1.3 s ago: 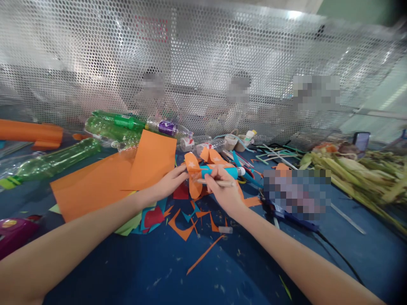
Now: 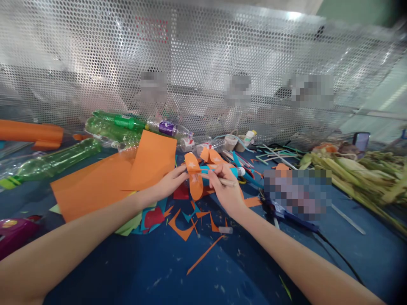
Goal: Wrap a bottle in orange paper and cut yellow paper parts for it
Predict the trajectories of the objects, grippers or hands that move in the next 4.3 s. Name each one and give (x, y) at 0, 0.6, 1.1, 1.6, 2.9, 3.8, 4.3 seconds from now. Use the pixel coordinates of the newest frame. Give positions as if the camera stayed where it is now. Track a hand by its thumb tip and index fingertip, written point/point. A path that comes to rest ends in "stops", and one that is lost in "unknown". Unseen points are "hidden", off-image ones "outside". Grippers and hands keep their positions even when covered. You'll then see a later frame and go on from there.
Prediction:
blue bottle airplane with orange paper wings: (212, 172) (212, 172) (212, 172) (211, 172) (215, 177) (220, 178) hidden
white marker pen: (218, 180) (218, 182) (217, 182) (216, 184) (263, 160) (274, 150) (266, 152)
left hand: (191, 173)/(198, 166) (191, 173)/(198, 167) (191, 173)/(198, 167) (191, 173)/(198, 167) (195, 187)/(198, 170) (195, 188)/(201, 173) unknown
right hand: (210, 172)/(217, 180) (210, 173)/(216, 181) (209, 175)/(216, 182) (208, 176)/(215, 184) (262, 146)/(257, 158) (276, 139)/(272, 147) (268, 140)/(264, 145)

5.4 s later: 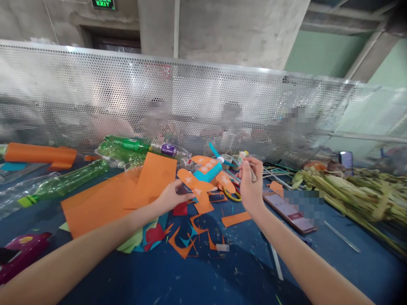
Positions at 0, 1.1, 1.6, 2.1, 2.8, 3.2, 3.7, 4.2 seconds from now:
blue bottle airplane with orange paper wings: (203, 176) (78, 141) (75, 153) (81, 155) (84, 158) stops
white marker pen: (249, 168) (231, 174) (229, 175) (226, 176) (234, 189) (241, 191) (222, 194) (215, 192)
small translucent pen cap: (223, 247) (223, 247) (223, 247) (223, 247) (223, 247) (225, 247) (204, 193) (204, 194)
left hand: (194, 195)/(193, 186) (96, 143)/(74, 149) (89, 154)/(73, 150) (106, 150)/(94, 143) (199, 199)/(199, 198) (232, 259)/(232, 244) (206, 195)/(206, 194) (206, 196)/(205, 195)
right hand: (245, 163)/(244, 163) (227, 171)/(227, 171) (224, 171)/(224, 171) (218, 181)/(218, 175) (240, 196)/(231, 194) (245, 199)/(238, 196) (229, 190)/(226, 195) (222, 189)/(220, 192)

